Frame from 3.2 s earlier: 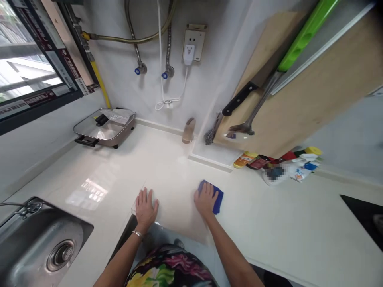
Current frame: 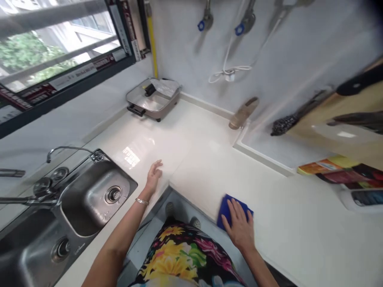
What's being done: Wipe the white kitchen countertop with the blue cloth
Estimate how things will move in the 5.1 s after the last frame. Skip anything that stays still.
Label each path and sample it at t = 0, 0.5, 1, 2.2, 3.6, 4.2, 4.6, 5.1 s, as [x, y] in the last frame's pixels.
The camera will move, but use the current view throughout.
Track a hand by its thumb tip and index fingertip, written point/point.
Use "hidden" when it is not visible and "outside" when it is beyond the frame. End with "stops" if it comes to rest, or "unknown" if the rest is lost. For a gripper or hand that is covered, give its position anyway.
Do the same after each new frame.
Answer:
blue cloth: [235, 214] [233, 204] [220, 187] [219, 184] [213, 124] [185, 113] [166, 125] [162, 146]
left hand: [161, 171]/[162, 162] [158, 178]/[160, 154] [176, 175]/[190, 182] [169, 154]/[168, 146] [152, 152]/[147, 146] [152, 155]/[147, 145] stops
right hand: [224, 216]/[228, 201] [223, 202]/[232, 190] [211, 184]/[219, 174] [211, 181]/[219, 173] [207, 123]/[212, 117] [178, 112]/[183, 107] [159, 126]/[163, 120] [159, 152]/[153, 143]

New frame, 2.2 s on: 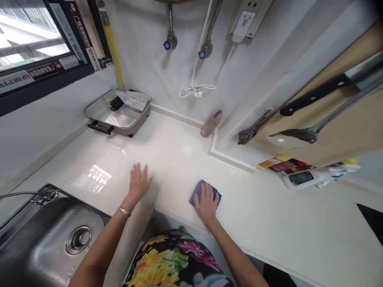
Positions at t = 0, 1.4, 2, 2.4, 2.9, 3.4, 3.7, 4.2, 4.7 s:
blue cloth: [205, 196] [188, 136] [160, 127] [142, 142] [141, 166] [116, 150] [101, 145] [75, 166] [84, 192]
left hand: [151, 176]/[148, 167] [130, 176]/[122, 169] [130, 179]/[122, 169] [130, 179]/[123, 170] [130, 182]/[122, 170] stops
right hand: [197, 195]/[203, 185] [183, 135]/[186, 130] [153, 126]/[157, 121] [134, 144]/[138, 136] [138, 174]/[130, 164] [110, 155]/[107, 146] [97, 147]/[98, 138] [64, 175]/[62, 164] [79, 205]/[67, 197]

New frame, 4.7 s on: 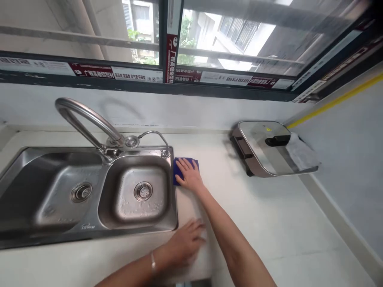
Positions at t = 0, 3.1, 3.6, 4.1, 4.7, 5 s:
blue cloth: [186, 171] [217, 145] [193, 140] [186, 170] [200, 248] [174, 263]
left hand: [198, 248]/[204, 240] [226, 155]/[225, 144] [203, 149]/[199, 138] [195, 182]/[193, 167] [207, 269]/[214, 247] [178, 286]/[189, 264]

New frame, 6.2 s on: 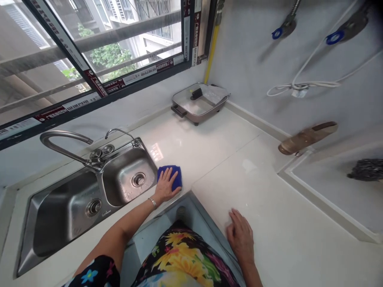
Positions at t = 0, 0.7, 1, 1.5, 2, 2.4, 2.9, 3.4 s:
blue cloth: [169, 179] [171, 183] [169, 194] [162, 162] [157, 139] [160, 129] [162, 124] [187, 137]
left hand: [179, 187]/[177, 172] [182, 192]/[179, 176] [178, 203]/[176, 186] [172, 166]/[167, 156] [167, 140]/[161, 134] [169, 131]/[163, 125] [172, 125]/[165, 120] [197, 142]/[193, 133]

